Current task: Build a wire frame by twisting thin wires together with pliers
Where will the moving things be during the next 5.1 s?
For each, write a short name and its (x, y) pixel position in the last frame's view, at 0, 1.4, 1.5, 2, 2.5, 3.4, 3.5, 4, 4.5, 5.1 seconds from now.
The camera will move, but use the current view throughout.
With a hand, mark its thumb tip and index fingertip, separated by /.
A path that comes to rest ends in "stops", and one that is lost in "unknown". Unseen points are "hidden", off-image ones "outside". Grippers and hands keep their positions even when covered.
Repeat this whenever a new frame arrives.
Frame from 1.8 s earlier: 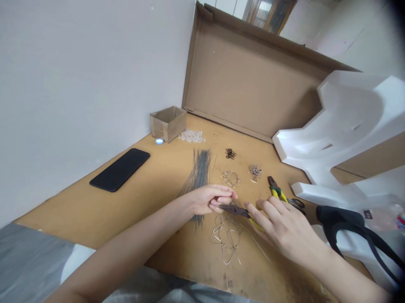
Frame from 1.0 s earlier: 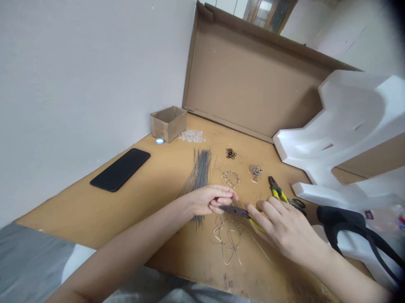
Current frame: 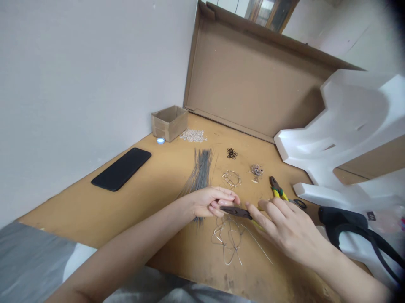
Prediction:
yellow-handled needle-nose pliers: (249, 215) (264, 226) (260, 226) (255, 226) (256, 226) (265, 216) (264, 215) (268, 214) stops
left hand: (235, 199)/(238, 202) (238, 194)/(241, 202) (237, 193)/(240, 200) (238, 195)/(241, 203) (240, 199)/(244, 207) (238, 201)/(241, 204) (237, 202)/(241, 205) (237, 210)/(242, 212) (237, 204)/(238, 200) (230, 219)/(229, 220)
right hand: (268, 218)/(248, 205) (262, 232)/(254, 229) (261, 233)/(254, 231) (254, 233)/(250, 231) (254, 233)/(255, 238) (263, 220)/(266, 216) (262, 220)/(264, 212) (255, 213)/(250, 206) (246, 210)/(238, 201) (251, 202)/(246, 201)

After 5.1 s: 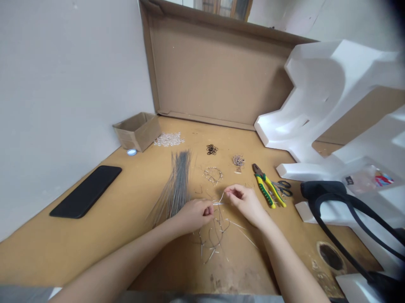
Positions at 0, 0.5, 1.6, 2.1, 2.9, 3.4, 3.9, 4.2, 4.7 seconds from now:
looped silver wire frame: (211, 230) (212, 226) (206, 221) (207, 222) (208, 223) (209, 222) (212, 214) (212, 203) (211, 204)
left hand: (211, 216)/(211, 218) (213, 208)/(214, 207) (213, 203)/(213, 201) (214, 204)/(216, 209) (215, 210)/(214, 217) (215, 206)/(211, 214) (212, 198)/(213, 207) (209, 190)/(210, 200) (208, 188)/(209, 198)
right hand: (228, 194)/(225, 194) (221, 202)/(221, 204) (224, 193)/(223, 196) (223, 196)/(224, 199) (224, 196)/(225, 200) (226, 194)/(224, 198) (238, 185)/(237, 188) (236, 188)/(235, 191) (228, 192)/(226, 195)

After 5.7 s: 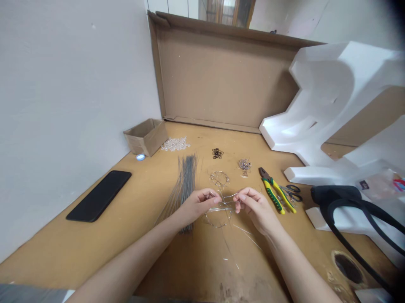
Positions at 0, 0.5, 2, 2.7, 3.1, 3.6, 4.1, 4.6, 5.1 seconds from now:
right hand: (240, 196)/(238, 199) (238, 195)/(237, 199) (234, 199)/(232, 203) (234, 197)/(234, 201) (235, 198)/(233, 202) (232, 204)/(229, 204) stops

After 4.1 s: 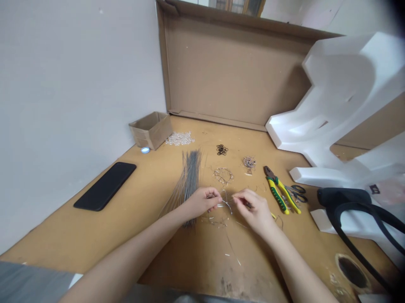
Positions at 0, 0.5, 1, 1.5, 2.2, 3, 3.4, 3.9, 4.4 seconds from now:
right hand: (237, 200)/(233, 201) (237, 201)/(233, 203) (238, 200)/(235, 201) (237, 202)/(232, 202) (234, 202)/(229, 202) (230, 205)/(225, 202) (228, 209)/(222, 204) (226, 210)/(219, 202) (233, 202)/(227, 199)

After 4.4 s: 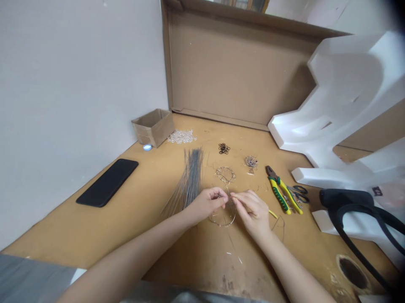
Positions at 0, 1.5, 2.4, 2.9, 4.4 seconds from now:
left hand: (230, 198)/(227, 202) (231, 201)/(228, 207) (229, 204)/(225, 207) (228, 205)/(227, 207) (224, 203)/(220, 209)

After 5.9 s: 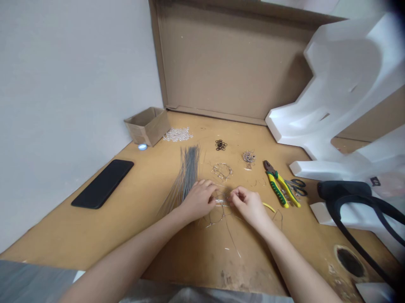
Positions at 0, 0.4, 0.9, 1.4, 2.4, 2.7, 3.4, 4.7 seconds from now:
left hand: (213, 198)/(220, 192) (216, 201)/(217, 200) (216, 196)/(215, 199) (221, 195)/(219, 179) (222, 196)/(220, 197) (220, 193)/(220, 196) (221, 198)/(221, 201) (222, 200)/(223, 204)

